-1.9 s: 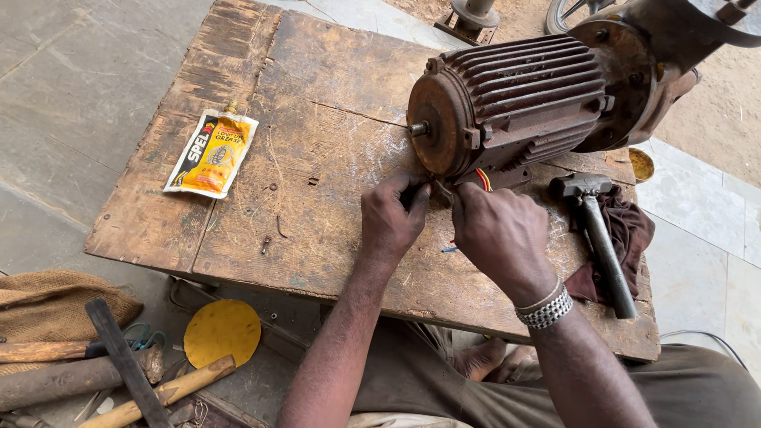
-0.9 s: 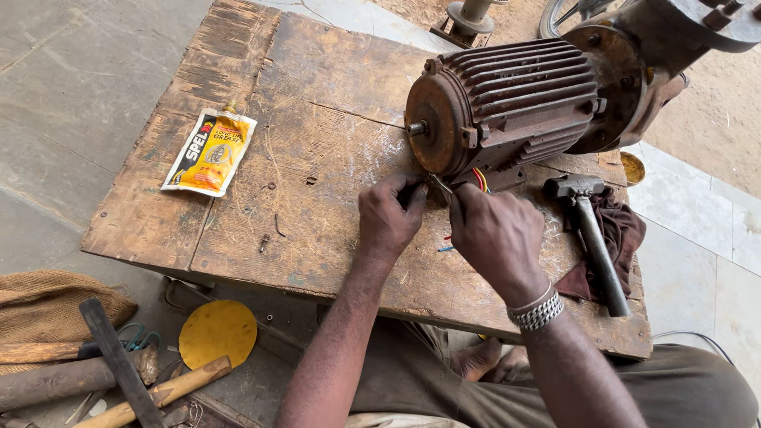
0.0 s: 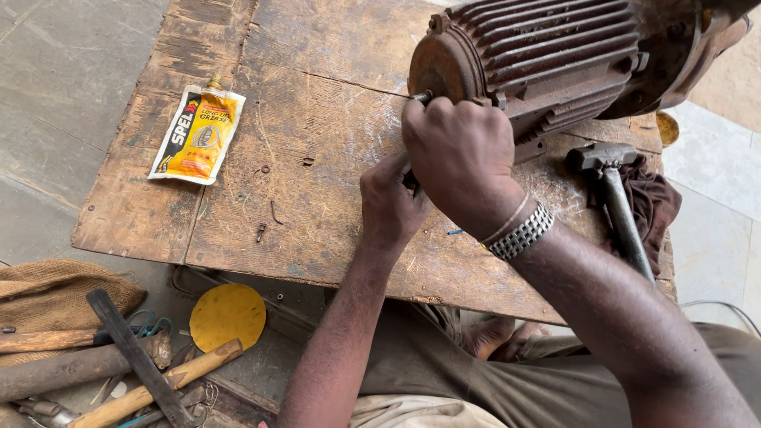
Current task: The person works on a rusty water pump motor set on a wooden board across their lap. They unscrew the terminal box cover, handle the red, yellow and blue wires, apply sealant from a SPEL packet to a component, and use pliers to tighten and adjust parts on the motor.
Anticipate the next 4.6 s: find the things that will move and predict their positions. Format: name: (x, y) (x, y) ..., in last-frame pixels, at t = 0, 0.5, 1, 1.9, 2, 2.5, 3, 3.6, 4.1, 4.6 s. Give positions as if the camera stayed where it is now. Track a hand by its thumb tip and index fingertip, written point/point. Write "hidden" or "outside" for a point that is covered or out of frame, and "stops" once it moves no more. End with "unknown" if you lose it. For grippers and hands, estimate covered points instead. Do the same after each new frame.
small steel wrench: (445, 157) (445, 159) (444, 171) (451, 162) (453, 164) (442, 187) (449, 165) (434, 188) (451, 168) (433, 189)
left hand: (439, 172)/(426, 163) (432, 167)/(428, 154) (432, 164)/(427, 156) (438, 164)/(431, 158) (437, 168)/(434, 159) (431, 164)/(429, 160) (433, 167)/(428, 161) (424, 163)/(419, 158) stops
right hand: (419, 134)/(434, 134) (446, 169)/(461, 172) (440, 190)/(453, 198) (461, 174)/(475, 184) (465, 174)/(479, 188) (444, 208)/(459, 216) (459, 172)/(474, 188) (437, 213)/(454, 228) (460, 180)/(478, 200) (432, 215)/(449, 227)

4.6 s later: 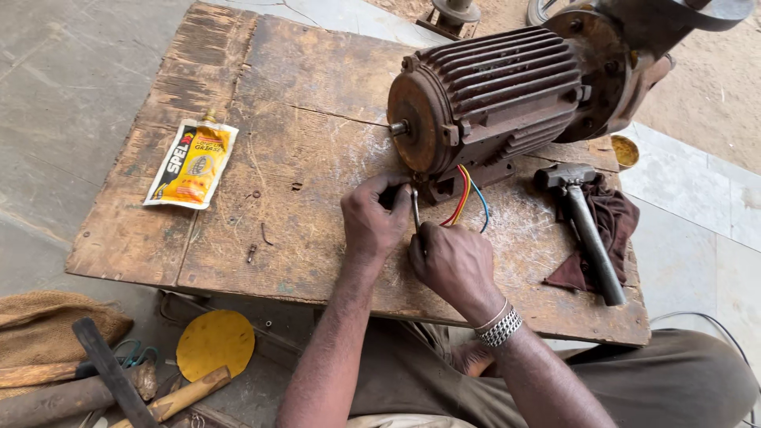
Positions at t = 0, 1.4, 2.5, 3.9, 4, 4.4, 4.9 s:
small steel wrench: (416, 210) (428, 203) (420, 183) (424, 196) (421, 195) (426, 202) (430, 190)
right hand: (416, 236)/(432, 247) (434, 227)/(447, 239) (417, 186)/(444, 204) (426, 211)/(438, 218) (421, 215)/(434, 218) (429, 219)/(443, 234) (441, 203)/(458, 217)

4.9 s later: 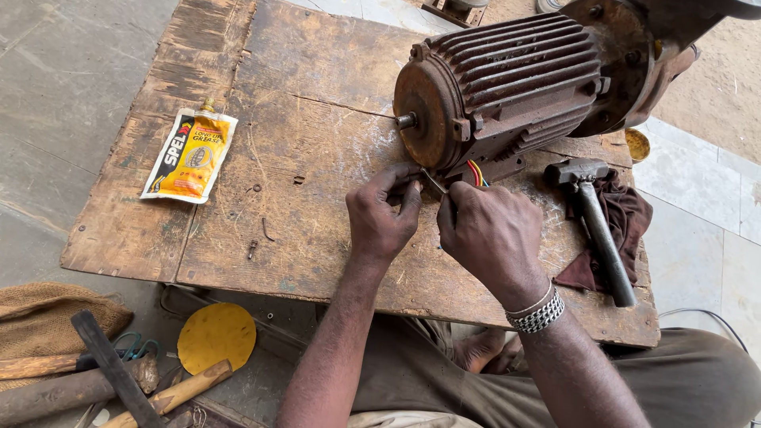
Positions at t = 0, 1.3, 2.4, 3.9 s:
right hand: (447, 198)/(464, 213) (434, 211)/(448, 214) (446, 191)/(462, 205) (444, 195)/(452, 191)

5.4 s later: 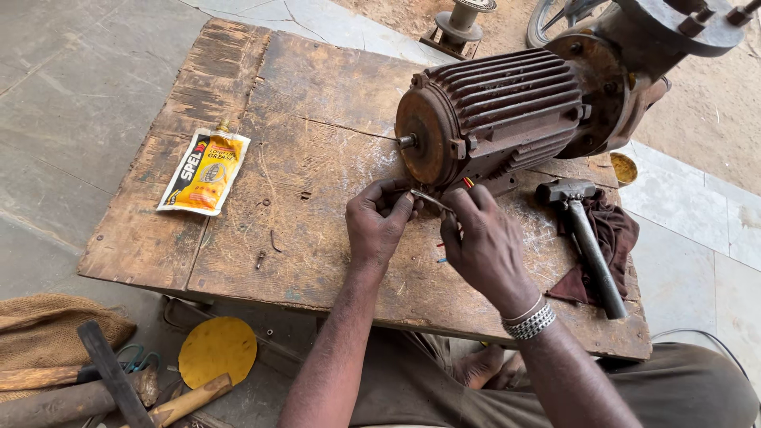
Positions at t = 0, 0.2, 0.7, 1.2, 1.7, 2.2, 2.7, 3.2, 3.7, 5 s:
small steel wrench: (432, 201) (438, 193) (426, 186) (437, 200) (429, 205) (426, 224) (434, 198) (430, 194) (425, 218) (429, 204)
left hand: (410, 193)/(410, 183) (410, 193)/(410, 182) (409, 201)/(415, 183) (413, 204)/(417, 186) (406, 205)/(412, 189) (422, 205)/(410, 194) stops
right hand: (446, 217)/(450, 205) (450, 202)/(457, 190) (432, 192)/(442, 188) (444, 210)/(457, 217) (432, 226)/(440, 225) (428, 243)/(440, 247) (445, 210)/(449, 208) (435, 209)/(444, 209) (424, 240)/(441, 254) (432, 226)/(431, 215)

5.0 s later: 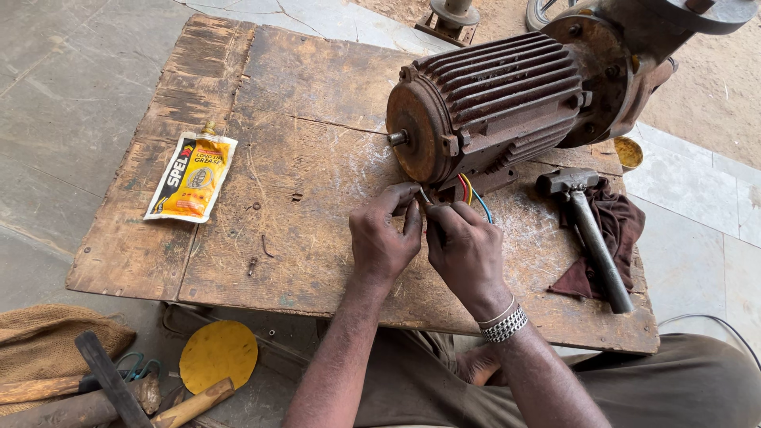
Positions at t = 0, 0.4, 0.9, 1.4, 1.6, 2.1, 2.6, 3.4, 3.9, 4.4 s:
small steel wrench: (426, 200) (431, 206) (434, 214) (415, 227) (428, 213) (432, 204) (429, 207) (406, 202) (432, 208) (429, 194)
left hand: (415, 202)/(414, 184) (408, 210)/(411, 179) (408, 214)/(414, 182) (395, 207)/(400, 189) (397, 207)/(399, 185) (402, 212)/(398, 164) (406, 212)/(399, 162) (414, 210)/(402, 193) (421, 207)/(408, 191) (403, 203)/(404, 184)
right hand: (430, 222)/(428, 211) (444, 234)/(453, 231) (445, 239)/(456, 235) (417, 256)/(429, 260) (441, 242)/(444, 241) (443, 223)/(460, 236) (434, 232)/(443, 233) (410, 248)/(425, 242) (447, 227)/(448, 217) (443, 208)/(445, 198)

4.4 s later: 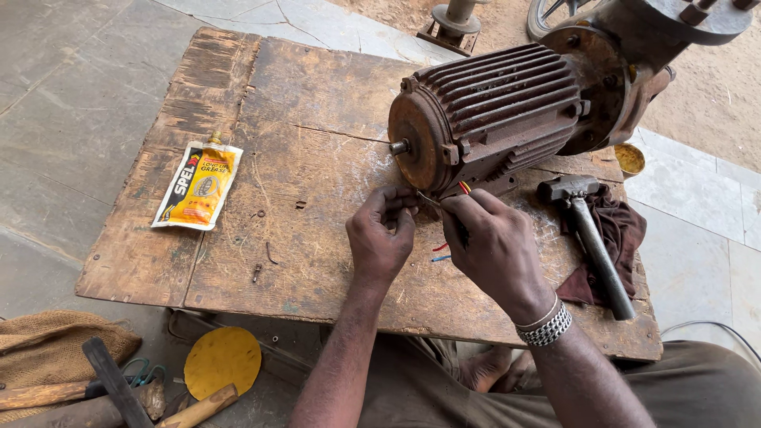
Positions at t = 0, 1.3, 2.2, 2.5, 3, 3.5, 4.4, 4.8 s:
small steel wrench: (430, 201) (420, 219) (423, 207) (414, 222) (430, 210) (431, 206) (416, 223) (430, 207)
right hand: (444, 214)/(446, 205) (425, 240)/(437, 247) (439, 238)/(444, 239) (417, 248)/(431, 256) (439, 226)/(454, 235) (443, 223)/(456, 230) (419, 242)/(432, 252) (442, 224)/(454, 236)

